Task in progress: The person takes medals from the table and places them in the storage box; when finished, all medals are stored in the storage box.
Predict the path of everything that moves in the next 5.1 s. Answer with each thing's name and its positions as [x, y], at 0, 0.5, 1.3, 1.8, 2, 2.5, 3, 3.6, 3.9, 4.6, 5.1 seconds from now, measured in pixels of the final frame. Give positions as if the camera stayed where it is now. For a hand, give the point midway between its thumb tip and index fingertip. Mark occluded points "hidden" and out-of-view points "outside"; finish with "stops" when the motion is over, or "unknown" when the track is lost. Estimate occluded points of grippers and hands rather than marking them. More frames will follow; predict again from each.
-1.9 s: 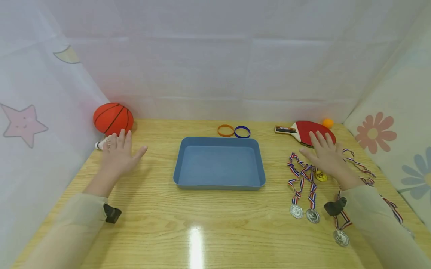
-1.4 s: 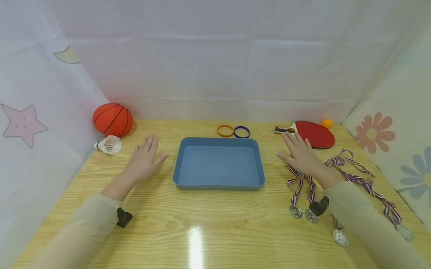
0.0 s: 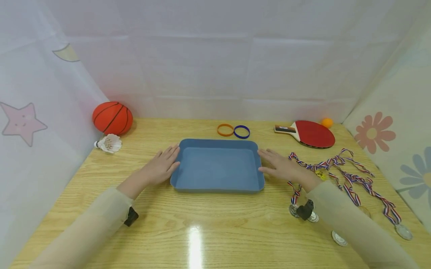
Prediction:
blue plastic tray: [218, 166] [214, 177] [212, 186] stops
silver medal with striped ribbon: [294, 210] [294, 210] [294, 210] [294, 210] [294, 210] [295, 209] [294, 208] [300, 182] [308, 157] [311, 119] [296, 108]
left hand: [174, 156] [169, 166] [167, 172] unknown
right hand: [253, 160] [252, 171] [252, 180] [268, 180] [280, 190] [290, 212] [288, 209] [293, 178] [302, 151] [306, 114] [289, 102]

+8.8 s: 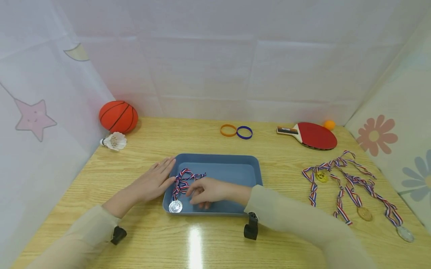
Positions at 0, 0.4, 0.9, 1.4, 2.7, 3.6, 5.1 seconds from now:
silver medal with striped ribbon: [314, 214] [314, 214] [314, 214] [314, 214] [314, 199] [332, 152] [235, 159]
right hand: [183, 201] [212, 187] [276, 174] [307, 196] [311, 189] [329, 133] [222, 141]

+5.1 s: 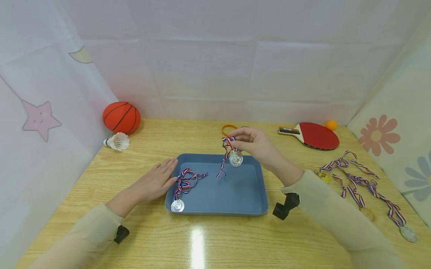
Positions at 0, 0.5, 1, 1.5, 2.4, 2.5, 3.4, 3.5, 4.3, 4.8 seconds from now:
silver medal with striped ribbon: [236, 158] [211, 172] [200, 201] [195, 206] stops
right hand: [224, 141] [198, 155] [191, 185] [187, 192] [186, 193] [186, 193] [227, 165] [240, 159] [313, 169] [313, 175]

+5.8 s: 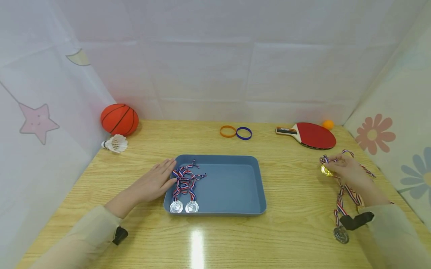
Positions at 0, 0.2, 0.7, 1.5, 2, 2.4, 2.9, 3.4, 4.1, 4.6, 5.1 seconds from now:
gold medal with striped ribbon: [327, 170] [332, 161] [351, 142] [343, 120] [307, 130] [276, 139] [231, 155] [211, 184] [209, 206] stops
right hand: [320, 162] [327, 151] [348, 133] [341, 108] [303, 118] [270, 128] [222, 145] [202, 173] [198, 199] stops

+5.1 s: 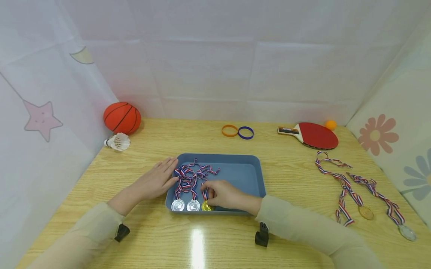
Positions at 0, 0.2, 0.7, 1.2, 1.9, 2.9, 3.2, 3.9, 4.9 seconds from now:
bronze medal with striped ribbon: [366, 213] [366, 213] [366, 213] [366, 213] [366, 213] [370, 210] [370, 204] [371, 176] [353, 129]
right hand: [198, 198] [198, 198] [219, 179] [300, 157] [353, 197] [357, 205] [358, 194] [363, 167] [348, 121]

